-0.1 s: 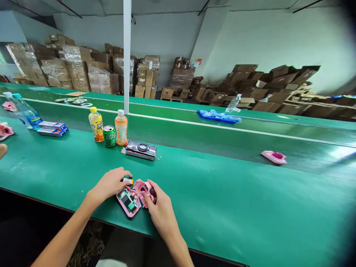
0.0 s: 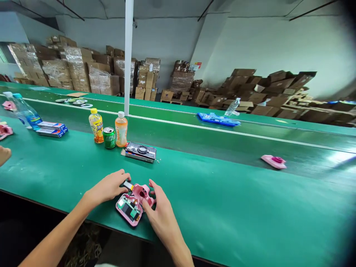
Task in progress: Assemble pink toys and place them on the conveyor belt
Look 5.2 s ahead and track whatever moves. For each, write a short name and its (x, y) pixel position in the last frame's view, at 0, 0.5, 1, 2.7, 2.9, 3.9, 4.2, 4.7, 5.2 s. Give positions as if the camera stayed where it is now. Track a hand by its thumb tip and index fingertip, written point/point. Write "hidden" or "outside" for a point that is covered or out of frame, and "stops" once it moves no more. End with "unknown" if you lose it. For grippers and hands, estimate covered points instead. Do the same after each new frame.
pink toy camera: (135, 203) (131, 206) (139, 200) hidden (136, 199) (140, 198) (140, 199) (139, 202) (138, 203)
left hand: (128, 186)/(129, 185) (124, 183)/(124, 182) (121, 175)/(130, 176) unknown
right hand: (144, 197)/(146, 181) (128, 185)/(128, 182) (121, 178)/(118, 178) unknown

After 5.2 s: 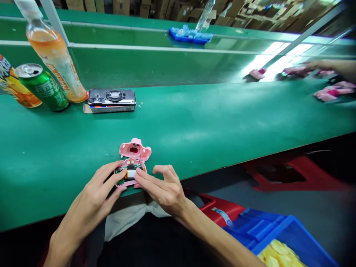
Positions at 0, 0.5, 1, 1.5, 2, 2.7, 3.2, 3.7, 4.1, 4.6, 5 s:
pink toy camera: (132, 164) hidden hidden hidden hidden hidden hidden hidden hidden (121, 99) (157, 65)
left hand: (123, 188)/(130, 173) (123, 185)/(131, 172) (104, 191)/(112, 179) (76, 154)/(94, 137) (88, 144)/(104, 128) (92, 135)/(107, 124) (91, 129)/(105, 123) (97, 121)/(105, 124) (104, 130)/(106, 125) (111, 153)/(112, 141) (133, 145)/(138, 147)
right hand: (139, 181)/(134, 177) (116, 140)/(144, 151) (119, 157)/(115, 155) (104, 154)/(90, 154) (114, 152)/(118, 129) (118, 140)/(120, 135) (122, 139)/(122, 135) (128, 150)/(125, 142) (127, 154)/(136, 139) (151, 118)/(156, 112) (157, 76)/(164, 76)

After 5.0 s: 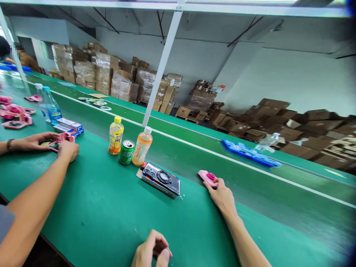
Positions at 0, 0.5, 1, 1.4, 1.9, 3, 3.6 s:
pink toy camera: (208, 178) (240, 191) stops
pink toy camera: (62, 141) (62, 141) (62, 141) (62, 141) (62, 141) (136, 205) (140, 212)
left hand: (165, 241)/(166, 247) (193, 261)/outside outside outside (199, 219)/(198, 228) (122, 195)/(116, 191) (130, 204)/(124, 196)
right hand: (205, 178)/(211, 181) (196, 194)/(194, 188) (195, 197)/(187, 189) (197, 193)/(193, 183) (201, 199)/(195, 190) (207, 200)/(211, 194) (126, 200)/(123, 192)

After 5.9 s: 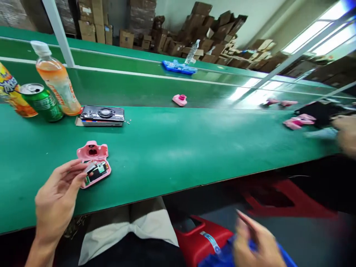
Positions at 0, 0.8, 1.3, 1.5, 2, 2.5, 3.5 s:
pink toy camera: (93, 164) (80, 157) (91, 162) (93, 162) (89, 161) (87, 172) hidden
left hand: (84, 172)/(78, 161) (83, 176)/(86, 165) (86, 177)/(88, 170) (91, 181)/(92, 171) (93, 184)/(95, 171) (90, 191)/(94, 177) (29, 171)/(69, 149)

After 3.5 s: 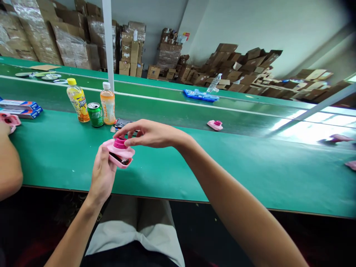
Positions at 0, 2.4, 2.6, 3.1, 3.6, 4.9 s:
pink toy camera: (120, 152) (187, 111) stops
left hand: (102, 143)/(116, 140) (109, 158)/(108, 158) (129, 131)/(131, 134) (140, 138)/(142, 139) (137, 139)/(140, 137) (131, 126)/(142, 133)
right hand: (123, 144)/(116, 141) (165, 127)/(165, 119) (141, 150)/(135, 142) (144, 147)/(136, 142) (145, 150)/(137, 144) (147, 144)/(143, 139)

